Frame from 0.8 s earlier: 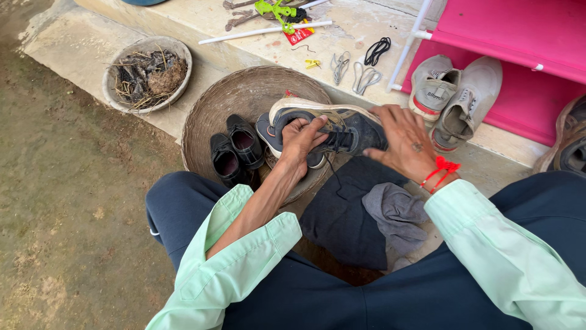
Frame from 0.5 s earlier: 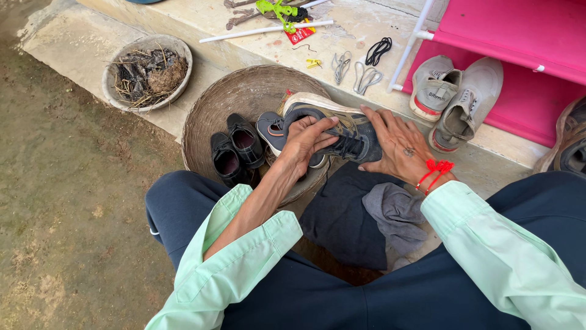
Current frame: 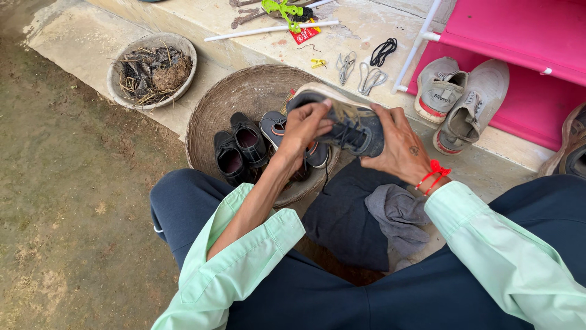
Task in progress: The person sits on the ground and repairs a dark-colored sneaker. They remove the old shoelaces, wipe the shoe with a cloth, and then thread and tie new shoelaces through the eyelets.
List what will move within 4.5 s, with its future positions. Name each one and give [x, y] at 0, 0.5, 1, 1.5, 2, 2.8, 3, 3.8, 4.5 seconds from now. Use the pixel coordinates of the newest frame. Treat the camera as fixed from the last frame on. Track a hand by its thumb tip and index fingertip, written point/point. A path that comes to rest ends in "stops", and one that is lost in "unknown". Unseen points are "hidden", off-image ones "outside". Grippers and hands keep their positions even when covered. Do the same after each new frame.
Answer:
dark gray sneaker: [339, 124] [352, 119] [348, 125] [350, 130] [354, 137] [353, 139] [354, 139] [356, 141] [357, 144]
black shoelace: [348, 135] [362, 119] [355, 126] [355, 141] [355, 149] [355, 147] [356, 146] [359, 148] [369, 143]
left hand: [326, 101]/[333, 110] [331, 131]/[340, 96] [320, 125]/[328, 116] [330, 129]/[340, 126] [340, 135]/[347, 134] [334, 138]/[345, 134] [336, 142]/[344, 137] [339, 143]/[345, 139] [340, 145]/[345, 139]
right hand: [365, 164]/[375, 104] [365, 154]/[381, 114] [356, 164]/[375, 120] [368, 131]/[368, 119] [358, 151]/[358, 143] [362, 145]/[361, 138] [364, 141]/[364, 134] [367, 144]/[366, 142] [378, 137]/[374, 122]

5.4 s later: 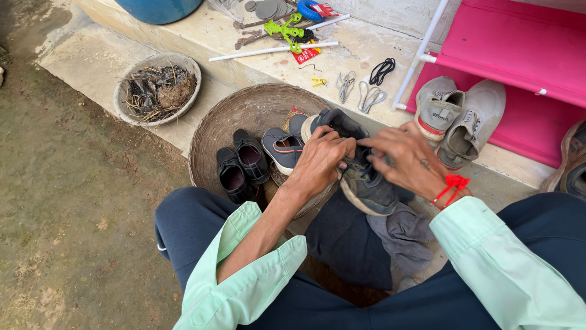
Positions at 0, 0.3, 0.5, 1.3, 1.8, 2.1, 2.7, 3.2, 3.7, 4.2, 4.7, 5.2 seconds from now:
black shoelace: [363, 162] [358, 171] [357, 171] [358, 169] [366, 155] [360, 160] [362, 162] [363, 159] [356, 166] [365, 160] [358, 165] [382, 149]
right hand: [371, 161]/[364, 147] [362, 173]/[359, 165] [361, 170]/[358, 164] [362, 169]/[356, 158] [376, 142]/[381, 136] [365, 160]/[358, 147] [366, 157]/[360, 142] [368, 152]/[366, 146] [359, 167]/[353, 159] [371, 151]/[367, 145] [363, 159]/[357, 155] [399, 125]/[397, 119]

